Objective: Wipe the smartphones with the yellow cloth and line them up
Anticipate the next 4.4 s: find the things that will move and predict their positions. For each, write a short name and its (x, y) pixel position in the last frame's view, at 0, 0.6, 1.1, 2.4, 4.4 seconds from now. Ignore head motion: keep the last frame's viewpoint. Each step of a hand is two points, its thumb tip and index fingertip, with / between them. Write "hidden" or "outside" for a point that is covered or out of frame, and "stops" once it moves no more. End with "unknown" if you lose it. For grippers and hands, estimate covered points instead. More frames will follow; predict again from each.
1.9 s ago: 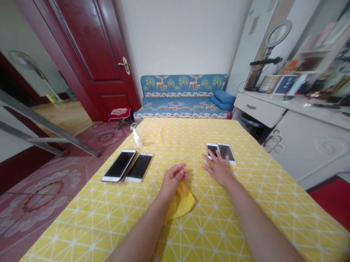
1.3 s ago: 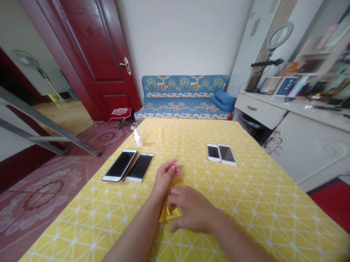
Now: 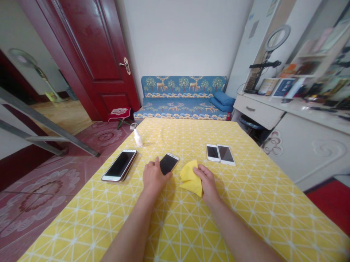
yellow cloth: (190, 178) (191, 177) (201, 163) (182, 165) (169, 180)
white-backed smartphone: (167, 164) (167, 163) (174, 165) (187, 179) hidden
left hand: (169, 172)/(157, 158) (167, 160)/(169, 158) (167, 161)/(177, 157) (185, 172)/(192, 171) unknown
right hand: (194, 168)/(193, 169) (194, 168)/(194, 169) (203, 165)/(203, 162) (178, 183)/(187, 158) (165, 203)/(169, 168)

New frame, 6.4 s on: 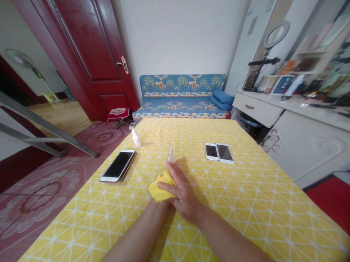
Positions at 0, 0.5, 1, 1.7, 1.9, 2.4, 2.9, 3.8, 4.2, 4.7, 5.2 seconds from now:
yellow cloth: (162, 187) (193, 165) (166, 177) (195, 160) (188, 173) (188, 199) (188, 199) (188, 199) (188, 199) (174, 196) (171, 199)
white-backed smartphone: (171, 162) (179, 170) (182, 166) (181, 172) (169, 164) (187, 168) (244, 151) (239, 153) stops
left hand: (173, 172)/(178, 165) (181, 171)/(183, 166) (191, 176)/(199, 168) (172, 172)/(185, 161) (162, 165)/(170, 155) (186, 172)/(187, 160) (190, 177)/(195, 168) (190, 177)/(196, 173) (190, 175)/(194, 170) (176, 163)/(181, 160) (137, 157)/(128, 148)
right hand: (166, 194)/(156, 186) (192, 170)/(189, 161) (166, 188)/(163, 168) (199, 163)/(196, 158) (191, 172)/(186, 174) (188, 170)/(186, 164) (250, 152)/(249, 150) (209, 158)/(202, 153) (209, 157)/(203, 153) (177, 200)/(174, 191) (178, 190)/(178, 191)

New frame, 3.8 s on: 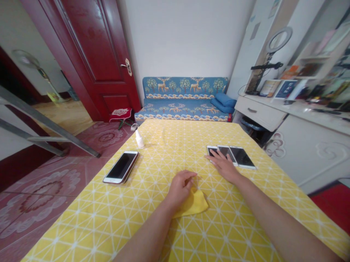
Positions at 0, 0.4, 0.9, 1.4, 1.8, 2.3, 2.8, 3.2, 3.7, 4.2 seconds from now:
yellow cloth: (194, 203) (194, 203) (179, 200) (176, 203) (176, 202) (176, 203) (188, 183) (208, 172) (170, 185) (181, 171)
smartphone with brown case: (121, 167) (121, 167) (121, 167) (121, 167) (122, 165) (134, 165) (176, 169) (180, 170) (180, 168) (185, 174)
left hand: (194, 180)/(200, 176) (194, 178)/(199, 174) (180, 165)/(184, 162) (141, 159)/(133, 149) (134, 164)/(119, 160) (143, 166)/(125, 159) (178, 166)/(179, 165) (179, 168)/(186, 166) (174, 175)/(182, 170) (181, 173)/(187, 167)
right hand: (213, 162)/(206, 156) (213, 160)/(206, 156) (181, 203)/(178, 194) (182, 193)/(182, 194) (182, 193)/(182, 194) (182, 193)/(181, 194) (191, 178)/(187, 178) (219, 166)/(215, 167) (175, 201)/(167, 190) (185, 183)/(183, 165)

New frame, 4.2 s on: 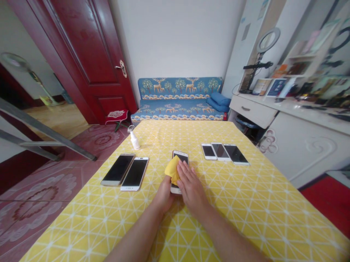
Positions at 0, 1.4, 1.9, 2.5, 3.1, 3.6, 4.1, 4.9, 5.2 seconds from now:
yellow cloth: (173, 170) (176, 176) (186, 163) (180, 172) (197, 161) (184, 175) (173, 172) (168, 196) (180, 212)
smartphone with brown case: (179, 172) (184, 177) (184, 177) (174, 169) (188, 184) (180, 176) (181, 177) (163, 168) (172, 167)
left hand: (175, 172)/(181, 166) (170, 168)/(187, 172) (175, 168)/(194, 178) (167, 164)/(176, 165) (184, 177)/(189, 178) (181, 174)/(183, 171) (174, 172)/(182, 173) (158, 166)/(167, 160) (172, 167)/(171, 159)
right hand: (179, 181)/(176, 164) (182, 181)/(173, 171) (196, 171)/(189, 164) (189, 177)/(182, 173) (203, 166)/(199, 162) (185, 179)/(180, 169) (180, 181)/(173, 171) (171, 194)/(169, 199) (184, 178)/(184, 171)

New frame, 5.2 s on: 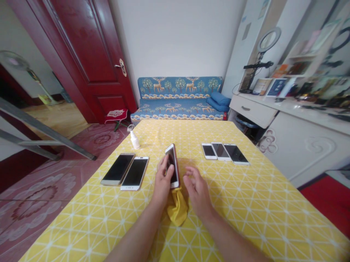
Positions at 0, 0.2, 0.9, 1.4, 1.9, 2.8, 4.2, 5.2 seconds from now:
yellow cloth: (178, 208) (178, 208) (178, 208) (178, 208) (178, 208) (178, 208) (190, 180) (201, 164)
smartphone with brown case: (172, 167) (191, 176) (255, 189) (249, 180) (248, 176) (250, 177) stops
pink-backed smartphone: (135, 173) (135, 173) (135, 173) (135, 173) (135, 173) (135, 173) (168, 168) (175, 167)
left hand: (172, 167)/(171, 159) (188, 178)/(184, 161) (192, 184)/(197, 178) (192, 184)/(198, 180) (192, 184)/(198, 179) (182, 176)/(188, 172) (169, 175)/(162, 159) (173, 168)/(175, 165)
right hand: (184, 178)/(184, 170) (191, 173)/(197, 162) (247, 194)/(256, 182) (244, 184)/(249, 174) (242, 180)/(247, 171) (216, 186)/(214, 176) (195, 173)/(192, 177) (206, 169)/(203, 167)

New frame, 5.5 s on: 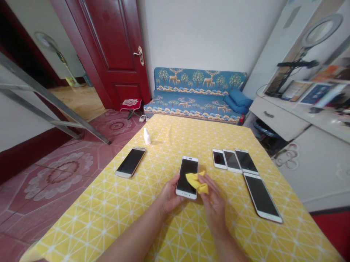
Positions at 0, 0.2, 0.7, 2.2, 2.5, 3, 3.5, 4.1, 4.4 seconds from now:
yellow cloth: (197, 183) (179, 196) (204, 179) (205, 180) (204, 179) (185, 189) (203, 179) (199, 179) (195, 178)
pink-backed smartphone: (188, 177) (186, 177) (196, 193) (194, 204) (194, 201) (182, 170) (194, 184) (187, 194) (187, 181)
left hand: (182, 173)/(192, 174) (180, 173)/(195, 181) (193, 188)/(202, 181) (194, 200)/(207, 192) (193, 197)/(204, 187) (178, 171)/(188, 170) (190, 183)/(196, 175) (187, 182)/(201, 192) (182, 176)/(195, 179)
right hand: (201, 192)/(199, 179) (184, 205)/(176, 192) (205, 185)/(206, 170) (208, 187)/(206, 172) (206, 187)/(204, 172) (191, 200)/(183, 187) (206, 190)/(205, 174) (204, 191)/(203, 174) (200, 189)/(197, 174)

